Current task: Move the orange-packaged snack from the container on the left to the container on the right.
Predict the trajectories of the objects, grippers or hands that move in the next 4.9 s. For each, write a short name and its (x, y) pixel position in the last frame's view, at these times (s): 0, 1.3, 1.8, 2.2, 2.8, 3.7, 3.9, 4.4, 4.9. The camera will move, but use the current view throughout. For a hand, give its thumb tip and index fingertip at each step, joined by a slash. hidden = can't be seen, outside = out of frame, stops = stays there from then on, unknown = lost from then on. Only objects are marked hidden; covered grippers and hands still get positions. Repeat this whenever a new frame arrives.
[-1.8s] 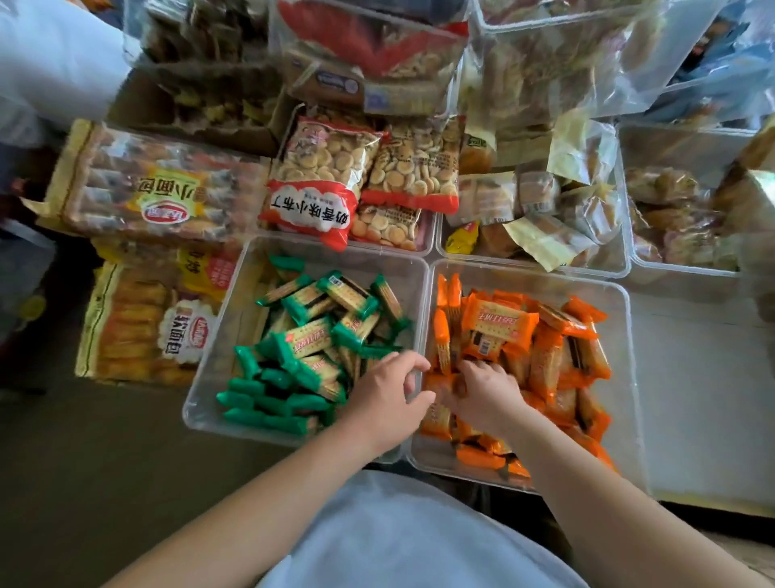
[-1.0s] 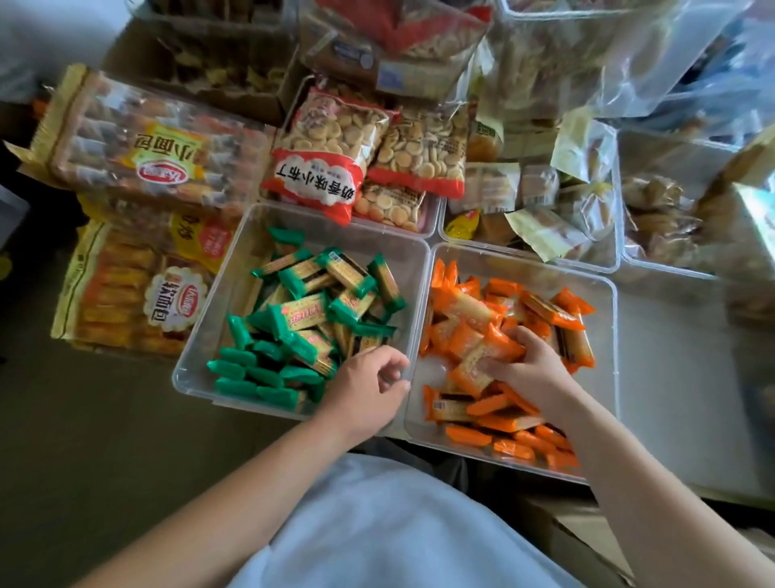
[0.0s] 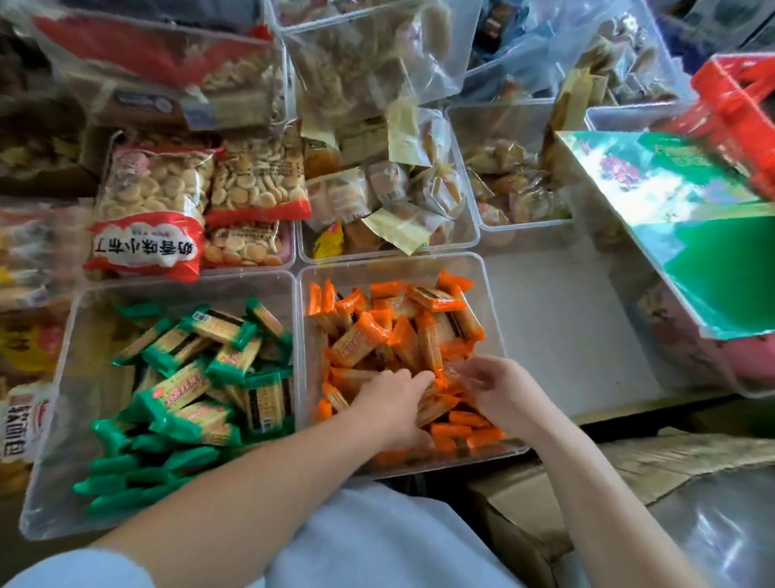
left hand: (437, 440)/(434, 368) (335, 373)/(345, 352) (330, 399)/(335, 380) (327, 403)/(333, 386) (329, 409)/(333, 389) (389, 381)/(398, 372) (410, 369)/(427, 341) (396, 422)/(382, 380) (432, 382)/(429, 366)
right hand: (473, 383)/(450, 372) (372, 405)/(369, 368) (358, 421)/(353, 383) (352, 426)/(343, 387) (394, 378)/(390, 358) (453, 369)/(435, 353) (461, 375)/(437, 347) (443, 366)/(421, 352) (448, 362)/(435, 352)

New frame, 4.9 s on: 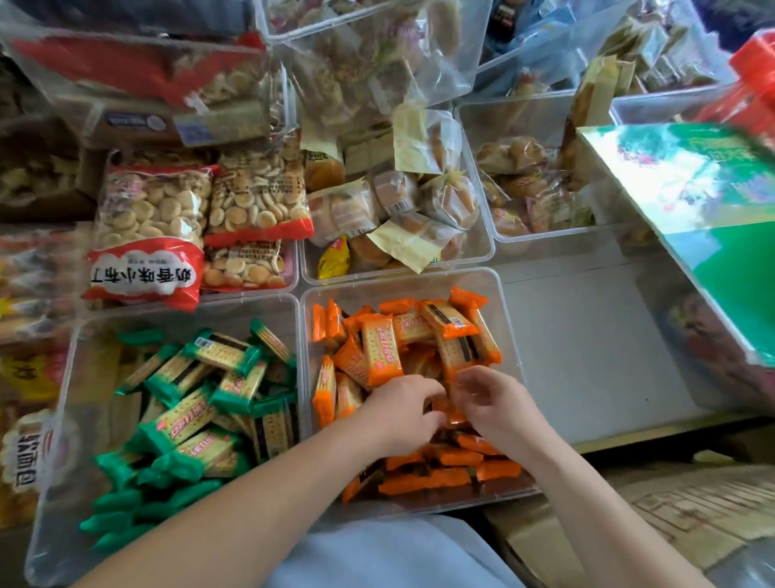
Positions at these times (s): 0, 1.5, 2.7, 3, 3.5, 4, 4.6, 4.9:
orange-wrapped cracker pack: (380, 349) (380, 349) (380, 349) (380, 349) (414, 368) (432, 413) (410, 411) (410, 411)
left hand: (446, 412)/(442, 391) (450, 388)/(424, 350) (427, 424)/(431, 418) (470, 407)/(446, 381) (466, 422)/(454, 395) (416, 412)/(411, 353) (407, 401)/(389, 341) (399, 396)/(388, 338)
right hand: (462, 389)/(448, 378) (490, 381)/(467, 367) (488, 385)/(469, 375) (503, 377)/(489, 368) (510, 380)/(499, 372) (469, 415)/(459, 375) (445, 373)/(463, 330) (420, 372)/(460, 333)

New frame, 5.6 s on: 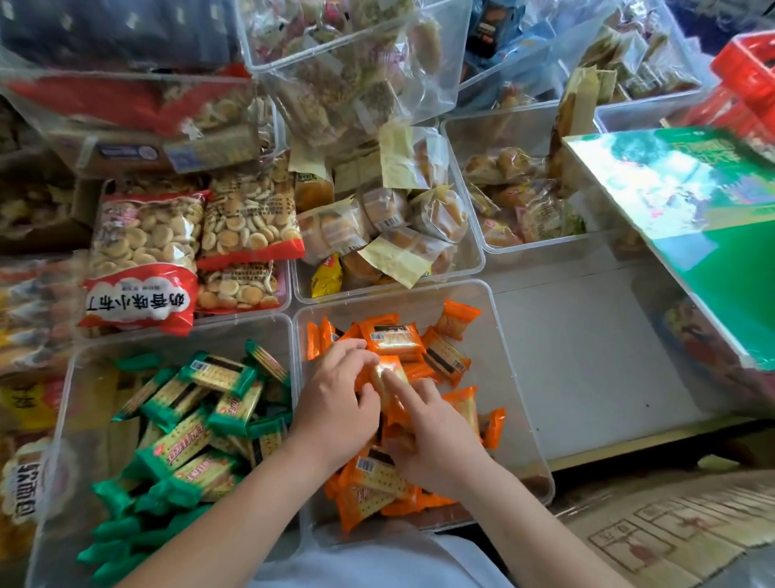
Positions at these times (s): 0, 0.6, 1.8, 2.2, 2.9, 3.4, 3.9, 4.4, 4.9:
left hand: (366, 379)/(379, 356) (405, 400)/(399, 360) (381, 419)/(399, 406) (379, 384)/(379, 318) (414, 433)/(428, 379) (352, 407)/(362, 381) (342, 423)/(350, 404) (354, 427)/(362, 399) (352, 417)/(367, 404)
right hand: (387, 441)/(383, 370) (456, 385)/(445, 352) (374, 364)/(367, 336) (393, 390)/(397, 368) (414, 373)/(414, 336) (395, 460)/(400, 359) (426, 344)/(428, 307) (409, 421)/(379, 378) (402, 405)/(405, 390)

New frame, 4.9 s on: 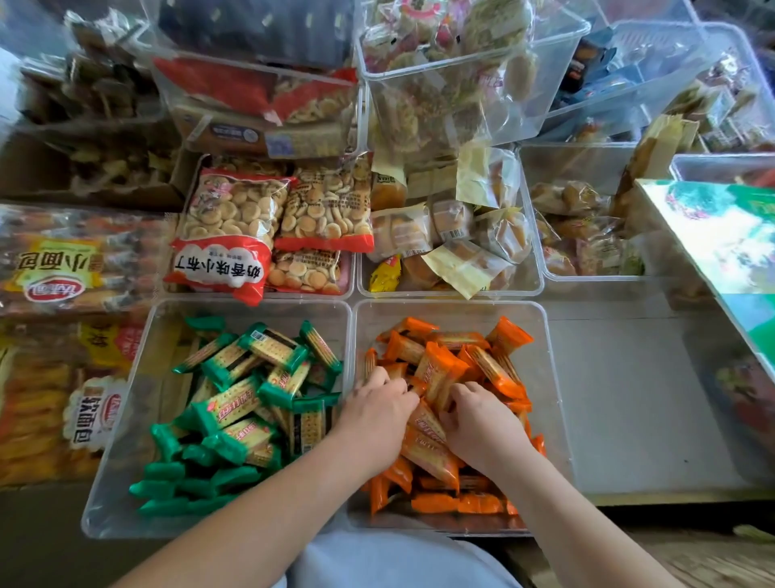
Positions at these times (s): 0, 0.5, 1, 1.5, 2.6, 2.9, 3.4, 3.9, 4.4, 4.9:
orange-wrapped cracker pack: (438, 375) (438, 375) (435, 420) (394, 367) (385, 368) stops
left hand: (394, 411)/(409, 402) (437, 444)/(422, 365) (436, 423)/(417, 411) (398, 368)/(391, 358) (324, 439)/(328, 411) (382, 411)/(390, 384) (434, 367)/(460, 350) (484, 391)/(461, 375) (494, 422)/(478, 363) (504, 446)/(491, 366)
right hand: (442, 409)/(446, 396) (459, 406)/(469, 373) (467, 401)/(460, 378) (503, 461)/(476, 442) (370, 418)/(372, 402) (443, 413)/(454, 398) (513, 421)/(509, 404) (510, 410)/(503, 399) (516, 405)/(506, 395) (527, 407)/(518, 392)

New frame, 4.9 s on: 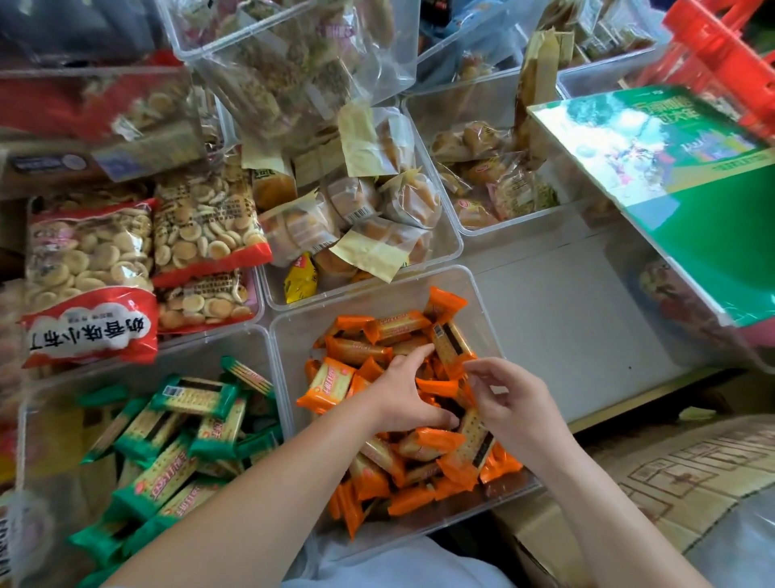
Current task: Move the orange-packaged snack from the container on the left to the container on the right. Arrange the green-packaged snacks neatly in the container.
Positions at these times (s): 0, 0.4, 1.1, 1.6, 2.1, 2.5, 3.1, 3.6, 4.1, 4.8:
left hand: (462, 422)/(434, 341) (433, 463)/(413, 368) (346, 442)/(348, 405) (296, 530)/(291, 490) outside/(72, 560) outside (15, 517)/(19, 477) (109, 493)/(103, 436) (169, 471)/(139, 415) (112, 493)/(135, 452)
right hand: (474, 377)/(461, 365) (458, 394)/(444, 379) (390, 414)/(377, 400) (327, 510)/(316, 495) (117, 587)/(118, 562) (33, 563)/(53, 527) (70, 445)/(81, 392) (149, 452)/(174, 397) (167, 430)/(176, 410) (172, 440)/(184, 439)

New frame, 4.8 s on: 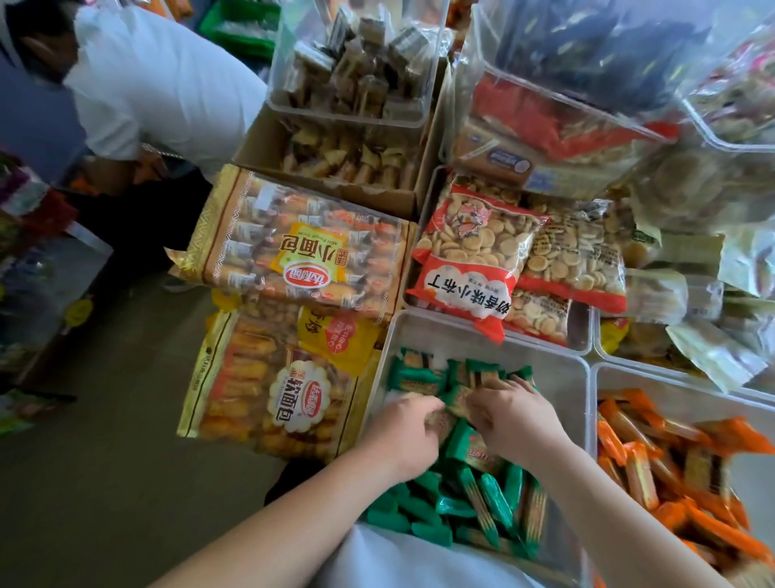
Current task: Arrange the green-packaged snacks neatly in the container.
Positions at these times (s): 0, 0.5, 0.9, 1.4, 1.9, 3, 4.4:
green-wrapped cracker pack: (415, 364) (422, 353) (504, 378) (512, 387) (489, 385) (482, 387) (529, 383)
green-wrapped cracker pack: (418, 386) (418, 386) (427, 379) (439, 371) (435, 385) (437, 383) (508, 400)
left hand: (433, 425)/(444, 400) (386, 392)/(393, 380) (427, 397)/(440, 363) (445, 373)/(437, 363) (425, 367)/(416, 348) (420, 373)/(415, 344) (466, 379)/(456, 353)
right hand: (472, 409)/(471, 412) (420, 354)/(422, 341) (523, 365)/(516, 359) (526, 378)/(522, 373) (499, 387)/(498, 362) (504, 409)/(490, 386) (522, 401)/(536, 373)

